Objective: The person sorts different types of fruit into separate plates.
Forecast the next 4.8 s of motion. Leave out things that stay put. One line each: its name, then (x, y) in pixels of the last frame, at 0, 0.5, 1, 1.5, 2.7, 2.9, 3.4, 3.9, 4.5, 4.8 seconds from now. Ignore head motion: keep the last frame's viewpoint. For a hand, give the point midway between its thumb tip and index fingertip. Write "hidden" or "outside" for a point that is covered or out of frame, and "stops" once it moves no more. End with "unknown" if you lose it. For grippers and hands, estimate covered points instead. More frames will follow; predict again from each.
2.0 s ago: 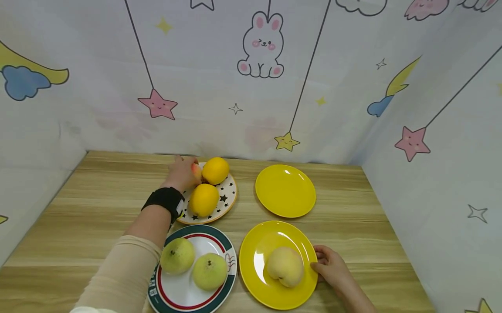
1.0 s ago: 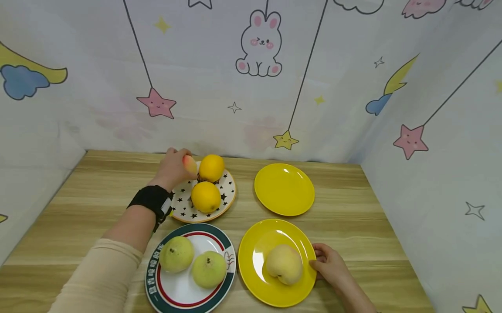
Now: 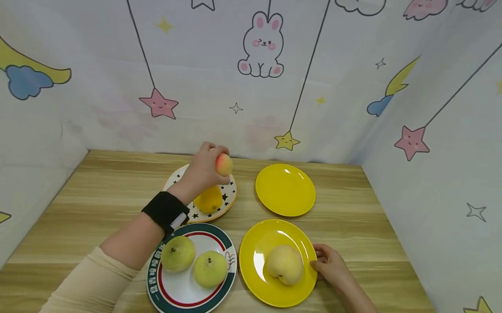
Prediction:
yellow peach with red blush: (221, 165) (240, 185) (262, 208) (269, 221) (275, 235) (275, 235) (267, 240) (265, 241) (259, 240) (259, 240)
left hand: (225, 167) (244, 187) (263, 211) (270, 224) (277, 239) (276, 240) (274, 240) (271, 241) (276, 221) (261, 202)

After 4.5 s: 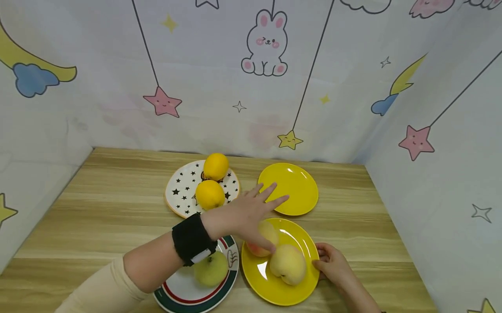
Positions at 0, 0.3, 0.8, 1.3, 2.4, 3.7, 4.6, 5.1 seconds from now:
left hand: (278, 220) (264, 200) unknown
right hand: (306, 253) (307, 252) (305, 253) (311, 227) (309, 190) (303, 188) stops

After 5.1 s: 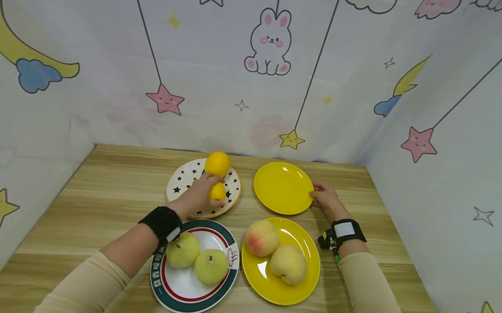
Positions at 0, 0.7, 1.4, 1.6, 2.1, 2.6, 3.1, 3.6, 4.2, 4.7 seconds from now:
yellow lemon: (215, 192) (215, 192) (227, 187) (233, 186) (250, 182) (260, 179) (268, 182) (271, 184) (273, 188) (276, 187)
left hand: (221, 192) (221, 191) (234, 188) (239, 187) (254, 183) (265, 181) (271, 183) (272, 185) (276, 190) (281, 185)

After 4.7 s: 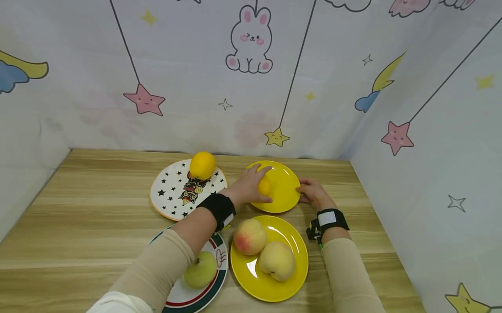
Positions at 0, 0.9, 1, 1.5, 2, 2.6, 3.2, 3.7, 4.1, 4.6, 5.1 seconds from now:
yellow lemon: (202, 166) (202, 166) (202, 166) (202, 166) (202, 166) (202, 166) (207, 163) (208, 164) (208, 163) (210, 160) (227, 158)
left hand: (267, 183) (255, 177) unknown

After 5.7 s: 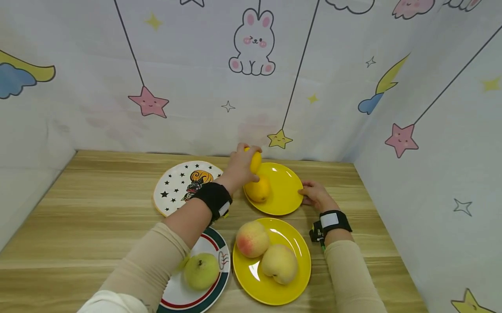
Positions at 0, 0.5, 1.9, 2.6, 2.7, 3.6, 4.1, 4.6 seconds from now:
yellow lemon: (253, 161) (272, 169) (290, 192) (289, 195) (289, 195) (287, 196) (285, 200) (285, 200)
left hand: (256, 165) (276, 172) (290, 195) (291, 197) (290, 197) (291, 191) (284, 177) (237, 153)

